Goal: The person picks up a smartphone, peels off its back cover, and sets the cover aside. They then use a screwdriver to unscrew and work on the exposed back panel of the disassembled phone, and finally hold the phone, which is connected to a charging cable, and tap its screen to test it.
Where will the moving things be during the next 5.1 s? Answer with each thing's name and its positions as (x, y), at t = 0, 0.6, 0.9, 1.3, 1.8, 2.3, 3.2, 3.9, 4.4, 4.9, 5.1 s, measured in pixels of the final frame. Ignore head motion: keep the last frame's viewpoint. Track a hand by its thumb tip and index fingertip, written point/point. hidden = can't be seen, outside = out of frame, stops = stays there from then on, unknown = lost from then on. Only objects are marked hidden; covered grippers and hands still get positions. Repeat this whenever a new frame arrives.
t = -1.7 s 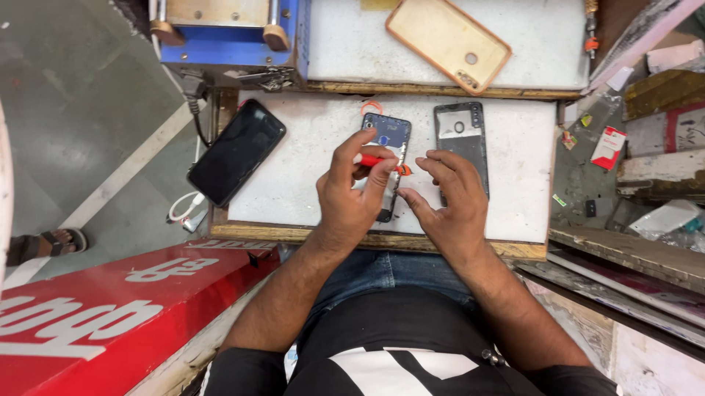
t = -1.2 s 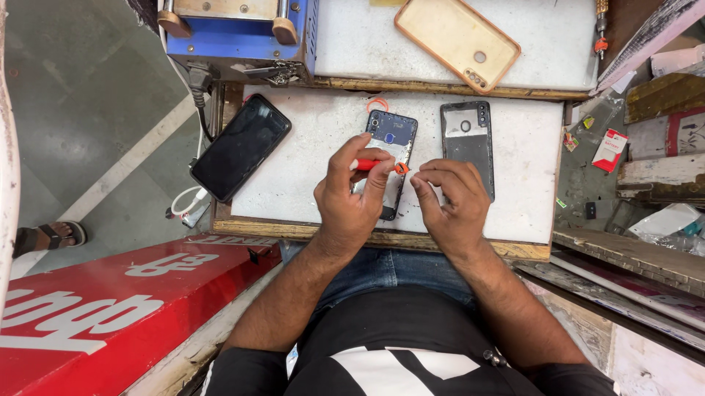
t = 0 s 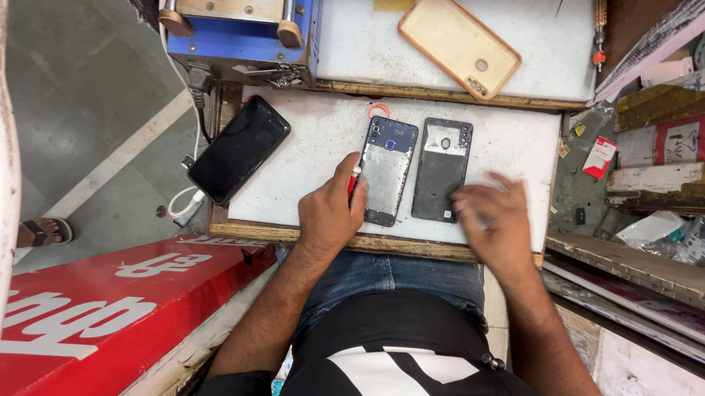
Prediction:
red screwdriver: (352, 185) (283, 116) (218, 118) (231, 125) (331, 163) (318, 168) (374, 128) (380, 113) (387, 120) (392, 121) (397, 128)
left hand: (365, 184)/(353, 152) (289, 113)/(279, 95) (231, 118)/(221, 121) (242, 124)/(226, 119) (332, 162)/(328, 149) (338, 165)/(322, 141) (390, 130)/(380, 101) (409, 136)/(402, 107) (386, 129)/(399, 93) (400, 131)/(406, 97) (400, 135)/(410, 100)
right hand: (457, 203)/(455, 200) (555, 151)/(570, 127) (557, 147)/(559, 135) (557, 138)/(560, 135) (577, 130)/(560, 160) (564, 149)/(567, 140) (393, 192)/(390, 174) (412, 182)/(407, 170) (475, 156)/(465, 144) (405, 158)/(403, 143) (406, 158)/(403, 145)

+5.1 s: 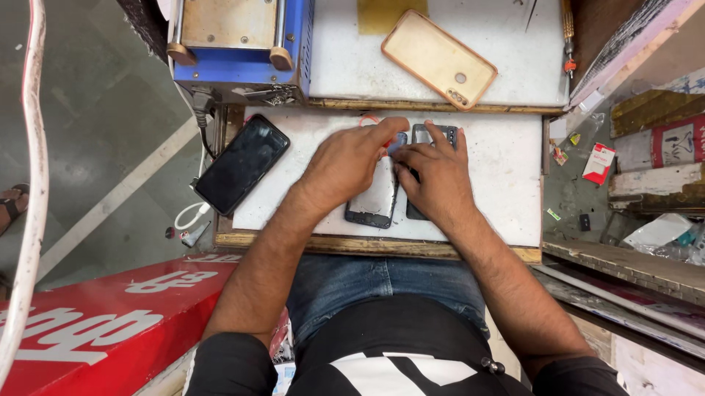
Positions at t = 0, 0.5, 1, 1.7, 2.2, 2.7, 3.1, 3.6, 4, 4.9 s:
red screwdriver: (388, 142) (377, 139) (377, 139) (388, 148) (394, 140) (400, 140) (405, 152) (402, 148) (362, 135) (368, 137)
left hand: (391, 149)/(398, 116) (389, 145)/(380, 110) (389, 144)/(377, 108) (393, 154)/(400, 123) (407, 153)/(403, 125) (408, 152)/(406, 126) (406, 157)/(417, 126) (416, 158)/(406, 122) (375, 139)/(360, 101) (381, 143)/(375, 110)
right hand: (399, 170)/(396, 158) (396, 167)/(396, 152) (425, 170)/(426, 165) (442, 166)/(436, 160) (438, 167)/(432, 160) (435, 170)/(429, 161) (434, 171)/(429, 162) (421, 183)/(424, 165) (434, 169)/(428, 161) (437, 168)/(430, 159)

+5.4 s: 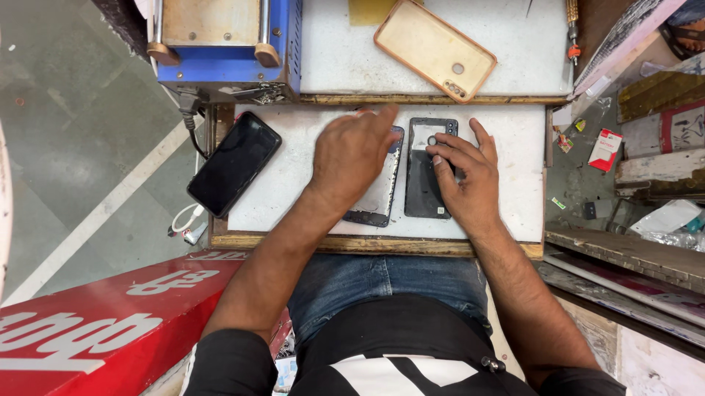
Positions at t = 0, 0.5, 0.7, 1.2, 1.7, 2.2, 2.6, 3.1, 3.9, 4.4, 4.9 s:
red screwdriver: (381, 128) (383, 129) (387, 136) (387, 135) (405, 144) (331, 126) (341, 124) (368, 121) (363, 120) (366, 117) (364, 123)
left hand: (392, 136)/(398, 108) (391, 135)/(397, 103) (393, 136)/(401, 100) (392, 135)/(395, 103) (422, 147)/(406, 119) (343, 124)/(329, 100) (353, 122)/(339, 99) (375, 126)/(376, 93) (368, 126)/(369, 91) (373, 126)/(371, 90) (385, 123)/(364, 98)
right hand: (436, 161)/(429, 151) (435, 161)/(429, 150) (436, 160)/(429, 149) (434, 161)/(428, 150) (425, 171)/(428, 161) (439, 168)/(423, 157) (439, 167)/(425, 158) (440, 165)/(427, 156) (440, 163)/(428, 154) (439, 161)/(428, 152) (421, 171)/(422, 155)

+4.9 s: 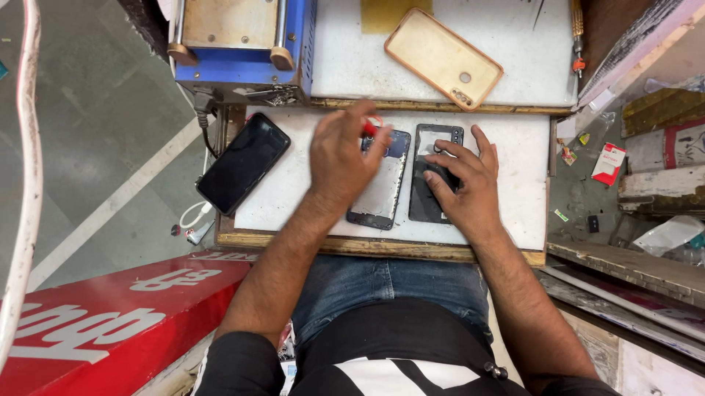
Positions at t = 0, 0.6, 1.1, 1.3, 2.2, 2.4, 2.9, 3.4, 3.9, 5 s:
red screwdriver: (371, 129) (349, 126) (374, 134) (367, 119) (405, 147) (364, 116) (366, 116) (370, 107) (378, 112) (371, 109)
left hand: (392, 129)/(373, 105) (365, 126)/(349, 99) (382, 135)/(387, 106) (380, 128)/(377, 96) (424, 153)/(405, 123) (383, 117)/(366, 90) (379, 122)/(373, 93) (388, 117)/(377, 86) (390, 117)/(387, 92) (386, 116)/(375, 90)
right hand: (425, 178)/(427, 162) (431, 176)/(429, 164) (432, 174)/(429, 162) (432, 174)/(428, 162) (426, 178)/(429, 169) (435, 179)/(427, 170) (436, 175)/(424, 167) (437, 173)/(426, 164) (439, 172)/(428, 163) (433, 171)/(427, 160)

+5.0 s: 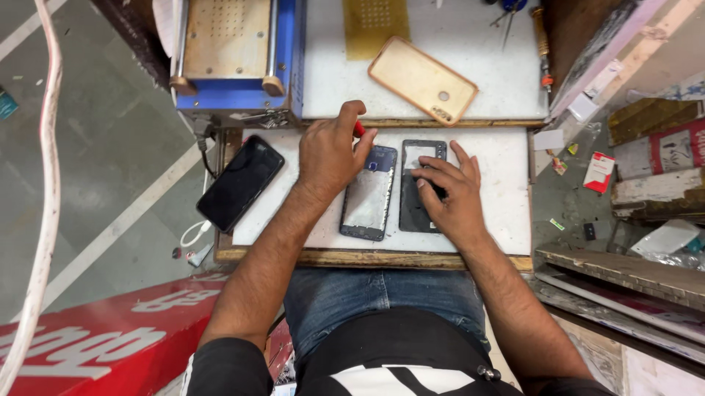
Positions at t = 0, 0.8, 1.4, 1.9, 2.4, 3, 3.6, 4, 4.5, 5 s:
red screwdriver: (359, 130) (353, 132) (385, 138) (386, 135) (390, 133) (381, 127) (373, 132) (387, 150) (368, 136) (372, 150)
left hand: (374, 136)/(361, 112) (367, 133)/(351, 109) (397, 147)/(394, 120) (393, 140)/(393, 117) (391, 142)/(397, 114) (395, 135)/(387, 111) (393, 132)/(378, 112) (405, 153)/(391, 130) (383, 137)/(372, 116) (388, 151)/(379, 129)

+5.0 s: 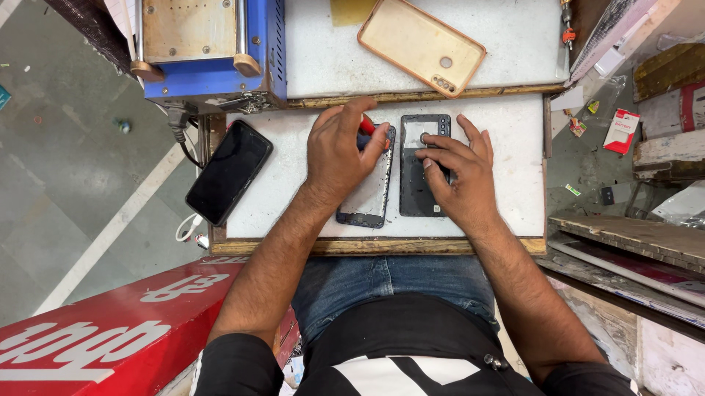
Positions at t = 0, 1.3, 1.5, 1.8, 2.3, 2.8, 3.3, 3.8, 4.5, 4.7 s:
red screwdriver: (367, 126) (320, 117) (320, 117) (351, 119) (350, 108) (347, 103) stops
left hand: (385, 127)/(373, 103) (338, 115)/(314, 93) (337, 115)/(315, 92) (355, 127)/(359, 99) (356, 105)/(354, 80) (362, 109)/(350, 80) (357, 101)/(336, 75) (356, 105)/(347, 75) (360, 104)/(349, 72) (361, 105)/(341, 80)
right hand: (426, 165)/(418, 158) (427, 164)/(419, 158) (429, 163)/(420, 154) (452, 155)/(454, 159) (480, 157)/(476, 185) (481, 146)/(471, 178) (469, 143)/(451, 165) (464, 142)/(448, 153) (451, 145)/(442, 154) (450, 147)/(441, 156)

